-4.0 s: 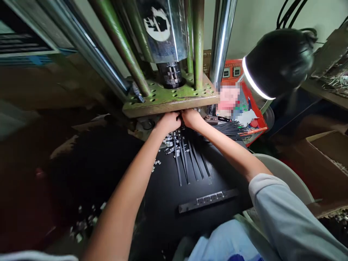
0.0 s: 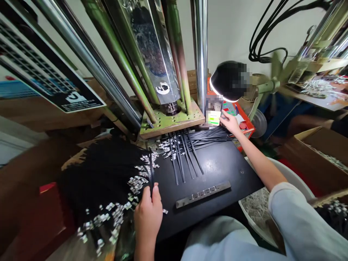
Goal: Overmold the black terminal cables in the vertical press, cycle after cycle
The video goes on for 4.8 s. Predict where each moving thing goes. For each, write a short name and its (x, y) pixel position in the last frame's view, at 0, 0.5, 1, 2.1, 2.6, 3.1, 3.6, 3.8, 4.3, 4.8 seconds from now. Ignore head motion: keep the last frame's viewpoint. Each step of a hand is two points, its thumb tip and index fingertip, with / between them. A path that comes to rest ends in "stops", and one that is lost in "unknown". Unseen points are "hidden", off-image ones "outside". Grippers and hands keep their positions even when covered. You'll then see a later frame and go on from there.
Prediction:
slotted steel jig bar: (203, 194) (203, 194) (203, 194) (207, 189) (206, 193) (204, 195) (200, 193) (196, 200) (184, 211) (184, 211)
bunch of black terminal cables: (151, 178) (144, 182) (141, 202) (198, 202) (207, 198) (205, 202) (211, 205) (211, 207) (210, 204) (207, 213)
left hand: (156, 189)/(158, 189) (152, 188)/(154, 186) (153, 199)/(156, 193) (199, 201)/(205, 197) (202, 194)/(206, 196) (197, 197)/(202, 196) (170, 204)/(173, 197) (133, 224)/(134, 219) (116, 239)/(111, 234) (161, 251)/(167, 248)

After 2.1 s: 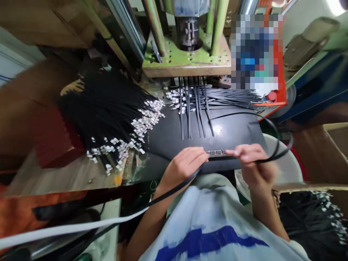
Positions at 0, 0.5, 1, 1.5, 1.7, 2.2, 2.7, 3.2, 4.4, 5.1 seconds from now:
slotted steel jig bar: (215, 154) (212, 156) (209, 158) (206, 155) (200, 160) (188, 168) (188, 168) (212, 157) (206, 156) (206, 156)
bunch of black terminal cables: (204, 163) (211, 161) (209, 165) (215, 169) (213, 170) (213, 167) (208, 174) (210, 177) (211, 171) (211, 171)
left hand: (202, 162)/(210, 160) (206, 156)/(209, 159) (200, 158)/(206, 158) (172, 157)/(175, 151) (133, 164)/(135, 160) (118, 170)/(114, 165) (159, 194)/(166, 195) (194, 159)/(196, 161) unknown
right hand: (247, 165)/(244, 165) (221, 160)/(213, 161) (218, 160)/(210, 160) (223, 159)/(222, 159) (222, 158)/(222, 158) (217, 148)/(212, 150) (170, 162)/(166, 163) (245, 157)/(254, 162) (261, 73)/(256, 71) (245, 145)/(241, 143)

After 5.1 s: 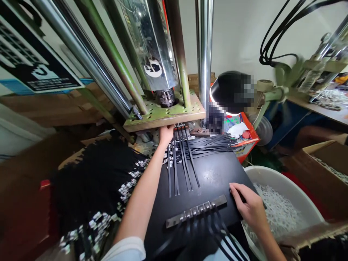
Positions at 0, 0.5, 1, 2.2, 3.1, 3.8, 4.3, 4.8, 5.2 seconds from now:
slotted steel jig bar: (196, 212) (196, 212) (196, 212) (196, 212) (190, 180) (176, 130) (177, 128) stops
slotted steel jig bar: (178, 125) (174, 128) (175, 129) (180, 179) hidden (195, 178) (195, 178) (195, 178) (191, 188)
bunch of black terminal cables: (181, 161) (181, 170) (181, 165) hidden hidden hidden hidden hidden hidden
bunch of black terminal cables: (204, 230) (204, 230) (204, 230) (204, 230) (197, 204) (179, 162) (183, 164) stops
left hand: (174, 124)/(174, 124) (200, 138)/(197, 137) (170, 127)/(166, 129) (171, 169)/(167, 178) (165, 191)/(169, 187) (161, 134)/(164, 130) (173, 136)/(173, 130) (170, 136)/(173, 133) (173, 137)/(174, 130)
right hand: (233, 191)/(230, 188) (234, 193)/(229, 190) (224, 133)/(218, 131) unknown

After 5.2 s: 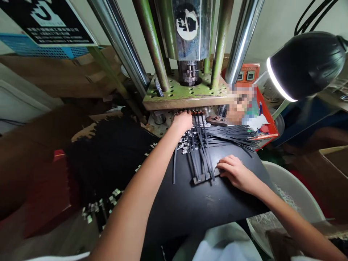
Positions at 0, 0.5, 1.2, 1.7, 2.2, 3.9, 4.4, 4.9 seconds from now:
slotted steel jig bar: (210, 175) (217, 188) stops
bunch of black terminal cables: (197, 149) (195, 155) (194, 154) (197, 153) (197, 152) (199, 152) (195, 155) (197, 151)
left hand: (189, 121)/(190, 113) (187, 121)/(190, 112) (189, 121)/(189, 113) (191, 122)/(190, 113) (192, 121)/(189, 112) (191, 120)/(190, 114) (190, 119)/(191, 116) (173, 164)/(180, 151)
right hand: (222, 175)/(216, 174) (195, 118)/(196, 116) (195, 115)/(197, 114) (204, 119)/(206, 115) (208, 115)/(205, 110) (199, 114)/(200, 113) unknown

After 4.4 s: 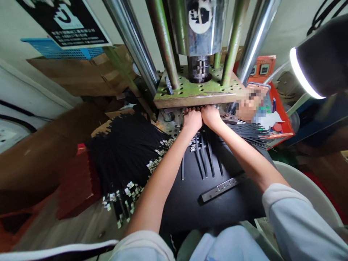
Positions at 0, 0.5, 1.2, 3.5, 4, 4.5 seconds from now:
left hand: (198, 116)/(198, 112) (183, 161)/(189, 147) (198, 118)/(197, 113) (133, 183)/(121, 173) unknown

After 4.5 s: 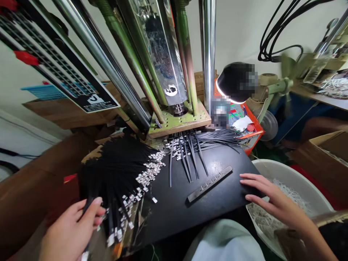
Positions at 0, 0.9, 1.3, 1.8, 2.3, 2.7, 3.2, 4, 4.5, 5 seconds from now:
bunch of black terminal cables: (89, 210) (213, 189) (174, 223) (214, 184) (218, 190) (220, 197) (222, 198) (223, 204) (222, 200) (222, 200)
left hand: (102, 193)/(100, 205) (213, 209)/(218, 215) (183, 214)/(187, 214) (210, 185)/(213, 184) (205, 185)/(214, 184) (205, 188)/(210, 185) (206, 187)/(213, 181) (200, 192)/(207, 193) (178, 131)/(179, 132) (180, 119)/(178, 118)
right hand: (248, 197)/(239, 185) (217, 192)/(214, 196) (251, 179)/(250, 177) (220, 181)/(216, 187) (218, 180)/(215, 184) (220, 177)/(221, 182) (222, 178)/(218, 182) (223, 176)/(220, 180) (226, 119)/(227, 115) (224, 114)/(226, 115)

